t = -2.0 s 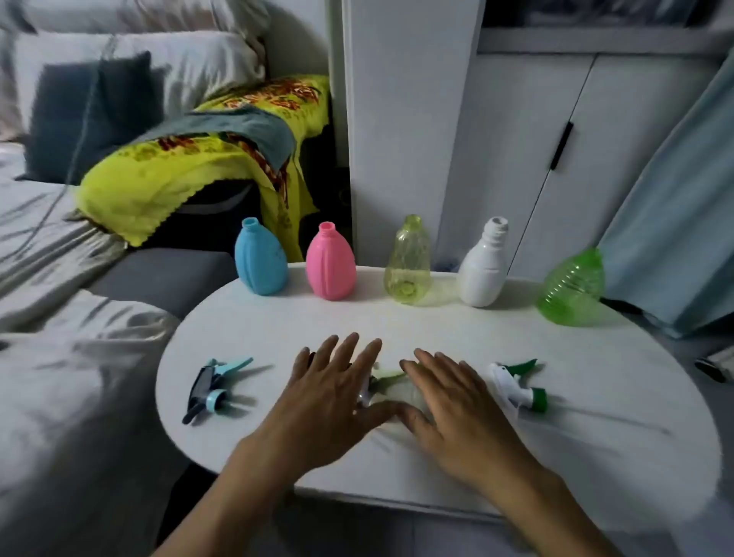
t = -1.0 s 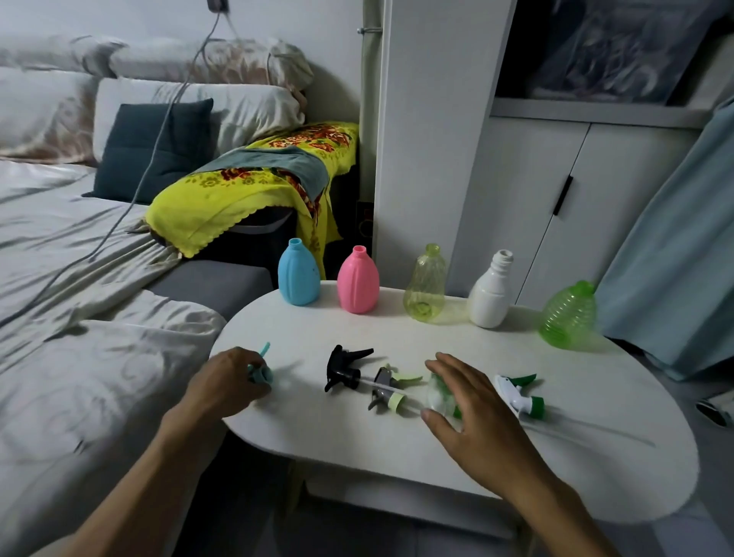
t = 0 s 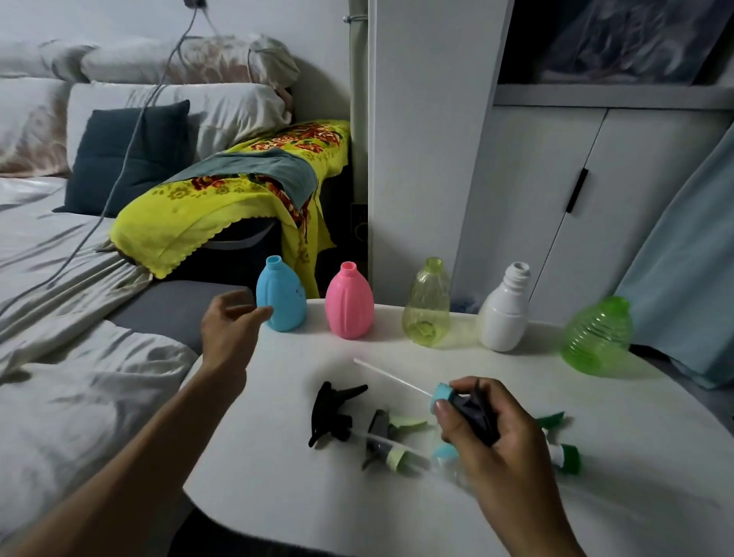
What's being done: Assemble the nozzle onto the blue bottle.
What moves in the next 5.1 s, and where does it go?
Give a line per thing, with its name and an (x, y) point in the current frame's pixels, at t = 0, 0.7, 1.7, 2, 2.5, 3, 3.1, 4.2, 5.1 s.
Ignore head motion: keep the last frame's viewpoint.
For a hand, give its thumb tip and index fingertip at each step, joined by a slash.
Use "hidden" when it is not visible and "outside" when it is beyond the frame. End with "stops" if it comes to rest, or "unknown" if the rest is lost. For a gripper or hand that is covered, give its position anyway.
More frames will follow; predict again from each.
blue bottle: (280, 296) (272, 296) (349, 395) (386, 414) (392, 421) (381, 438) (380, 443) (430, 423) (453, 424)
grey and blue spray nozzle: (468, 413) (493, 399) (550, 437) (509, 449) (501, 461) (502, 509) (502, 515) (540, 363) (571, 345)
left hand: (274, 310)/(254, 298) (303, 318)/(258, 285) (344, 456)/(335, 353) (377, 473)/(371, 364) (380, 481)/(374, 372) (372, 495)/(383, 386) (371, 502)/(384, 391) (454, 492)/(426, 385) (470, 507)/(429, 385)
right hand: (437, 407)/(447, 398) (462, 411)/(478, 393) (502, 449)/(509, 398) (463, 460)/(472, 421) (454, 460)/(482, 392) (527, 494)/(454, 422) (491, 500)/(452, 417) (512, 384)/(487, 369) (541, 378)/(515, 363)

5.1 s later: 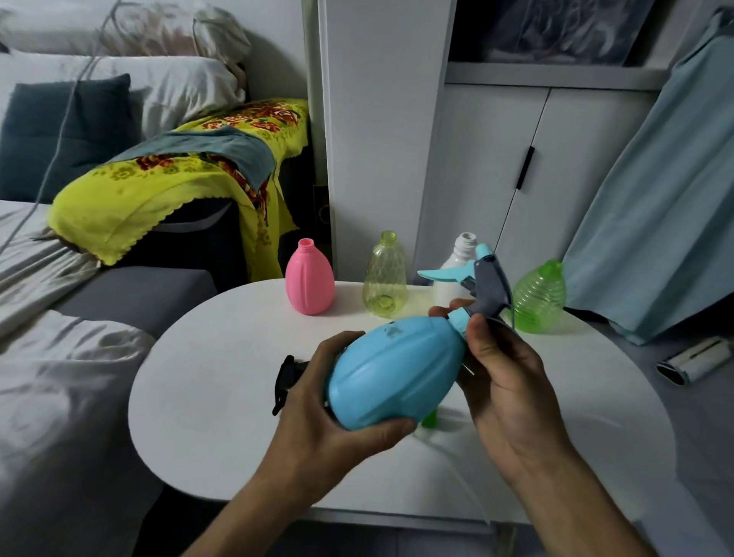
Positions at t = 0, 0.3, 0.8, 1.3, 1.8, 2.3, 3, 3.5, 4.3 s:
blue bottle: (396, 371) (389, 385) (404, 402) (387, 433) (394, 395) (379, 374) (394, 362) (390, 362) (371, 390)
grey and blue spray nozzle: (484, 287) (458, 296) (462, 301) (441, 316) (450, 312) (478, 301) (496, 307) (493, 300) (419, 315)
left hand: (408, 437)/(375, 339) (413, 446)/(384, 338) (426, 463)/(408, 355) (415, 447)/(412, 384) (431, 439)/(403, 355) (380, 384)/(356, 321) (389, 398)/(377, 323) (399, 415)/(366, 333) (419, 445)/(384, 341)
right hand: (469, 323)/(447, 313) (442, 333)/(426, 317) (406, 317)/(429, 362) (388, 332)/(412, 375) (394, 315)/(400, 355) (417, 295)/(430, 330) (458, 286)/(463, 326) (452, 287)/(459, 328) (354, 320)/(374, 342)

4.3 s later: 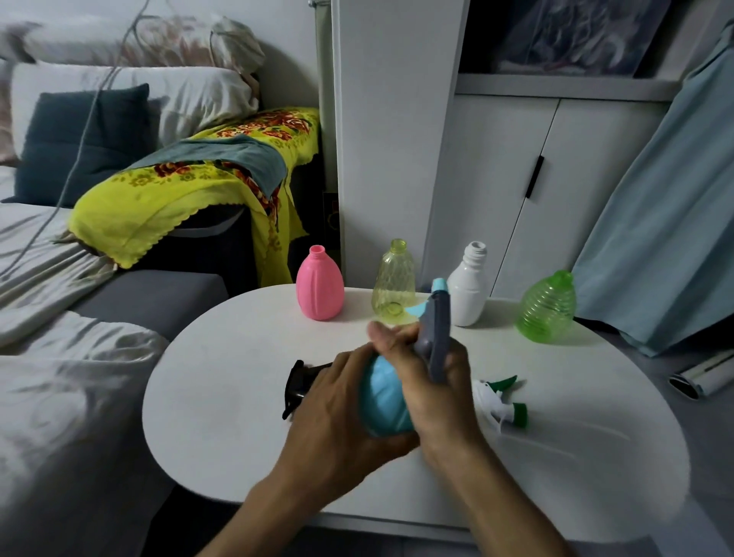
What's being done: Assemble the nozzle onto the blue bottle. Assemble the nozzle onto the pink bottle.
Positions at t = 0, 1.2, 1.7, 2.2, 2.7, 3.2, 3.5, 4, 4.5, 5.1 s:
blue bottle: (385, 396) (244, 286) stops
pink bottle: (320, 285) (320, 285) (320, 285) (320, 285) (320, 285) (322, 282) (317, 279) (302, 352) (321, 358) (346, 367)
grey and blue spray nozzle: (436, 324) (233, 229) stops
black spray nozzle: (299, 386) (299, 386) (309, 390) (312, 407) (370, 373) (457, 296) (486, 296) (560, 289) (513, 294) (449, 335)
left hand: (432, 453)/(397, 349) (254, 299)/(224, 276) (297, 428)/(321, 360) (326, 435)/(310, 389) (338, 351)/(326, 319) (343, 296)/(293, 258) (336, 303)/(302, 262) (306, 403)/(287, 318) (327, 409)/(311, 322) (346, 423)/(333, 330)
right hand: (369, 327)/(387, 349) (338, 456)/(339, 434) (351, 416)/(359, 412) (359, 449)/(333, 409) (378, 385)/(378, 355) (445, 327)/(457, 310) (480, 320)/(485, 309) (538, 304)/(544, 290) (501, 315)/(506, 298) (423, 355)/(432, 329)

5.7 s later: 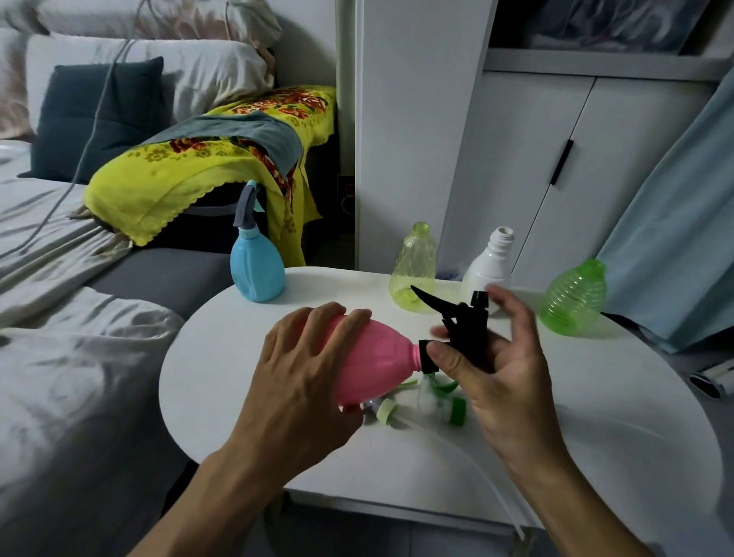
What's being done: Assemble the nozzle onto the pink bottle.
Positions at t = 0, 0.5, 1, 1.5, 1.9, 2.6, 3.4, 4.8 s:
pink bottle: (365, 361) (352, 355) (355, 391) (321, 453) (340, 381) (346, 378) (354, 379) (415, 376)
black spray nozzle: (461, 330) (441, 324) (439, 366) (436, 379) (441, 374) (435, 371) (449, 355) (489, 306)
left hand: (365, 418)/(359, 317) (357, 408)/(352, 311) (348, 453)/(367, 353) (316, 468)/(363, 411) (332, 436)/(354, 331) (340, 430)/(360, 326) (352, 433)/(367, 327) (455, 433)/(413, 338)
right hand: (428, 350)/(477, 294) (465, 368)/(445, 316) (464, 361)/(449, 337) (468, 373)/(446, 351) (467, 381)/(458, 357) (456, 379)/(450, 355) (448, 379)/(453, 370) (451, 320)/(436, 313)

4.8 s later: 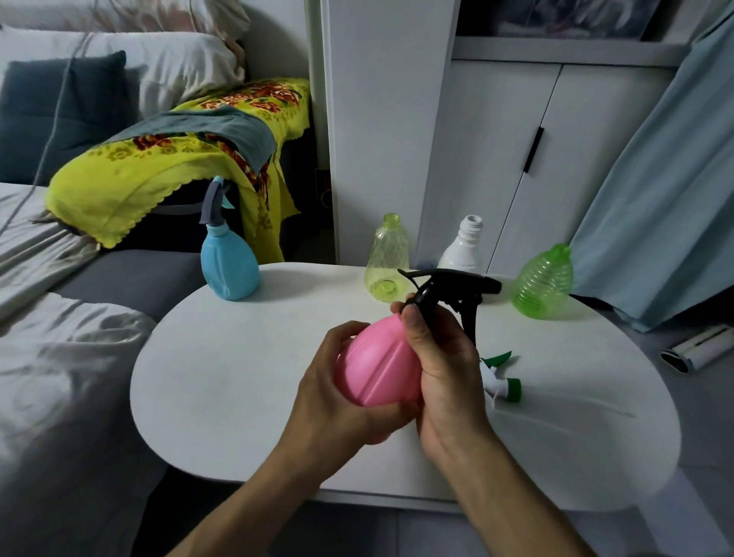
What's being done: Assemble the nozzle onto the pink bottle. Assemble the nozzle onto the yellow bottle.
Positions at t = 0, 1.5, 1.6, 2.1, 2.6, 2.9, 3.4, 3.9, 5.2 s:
pink bottle: (378, 365) (413, 410) (409, 403) (412, 389) (412, 391) (405, 381) (319, 286) (310, 268) (307, 267)
black spray nozzle: (450, 293) (482, 297) (484, 299) (475, 299) (473, 305) (472, 305) (309, 215) (304, 212) (303, 210)
grey and pale yellow spray nozzle: (352, 400) (352, 400) (352, 400) (352, 400) (352, 400) (352, 400) (352, 400) (347, 381) (699, 228)
left hand: (418, 419)/(376, 328) (421, 447)/(418, 352) (430, 452)/(415, 348) (442, 451)/(415, 349) (439, 453)/(412, 346) (440, 439)/(406, 335) (342, 298)/(300, 246) (323, 281)/(292, 241) (396, 280)/(372, 260)
right hand: (411, 308)/(401, 302) (437, 296)/(461, 338) (441, 298)/(458, 338) (430, 296)/(444, 335) (432, 295)/(439, 332) (429, 286)/(426, 311) (365, 344)/(371, 323) (341, 405)/(351, 383) (642, 253)/(657, 222)

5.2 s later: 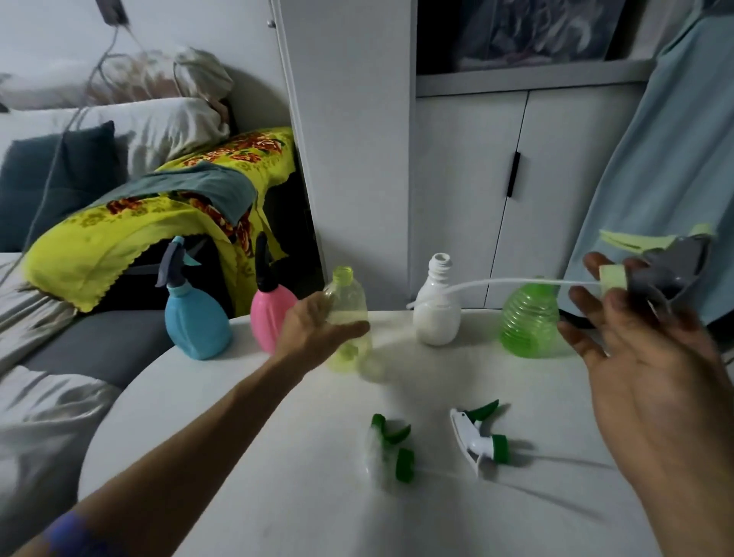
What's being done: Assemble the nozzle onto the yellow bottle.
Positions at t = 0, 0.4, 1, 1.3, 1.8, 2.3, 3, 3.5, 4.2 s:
translucent yellow bottle: (346, 322) (269, 401) (280, 413) (295, 426) (289, 445) (271, 448) (270, 449) (268, 436) (278, 432)
grey and pale yellow spray nozzle: (663, 266) (578, 291) (408, 347) (392, 378) (394, 434) (381, 445) (374, 437) stops
left hand: (361, 330)/(337, 310) (295, 445)/(263, 366) (311, 457)/(286, 371) (309, 466)/(294, 380) (306, 485)/(304, 393) (308, 483)/(307, 393) (304, 483)/(307, 396) (295, 476)/(296, 392) (294, 470)/(297, 388)
right hand: (605, 296)/(618, 260) (537, 321)/(540, 278) (382, 391)/(381, 353) (361, 418)/(379, 374) (358, 452)/(361, 419) (348, 468)/(353, 433) (344, 467)/(346, 425) (336, 459)/(351, 416) (339, 459)/(353, 389)

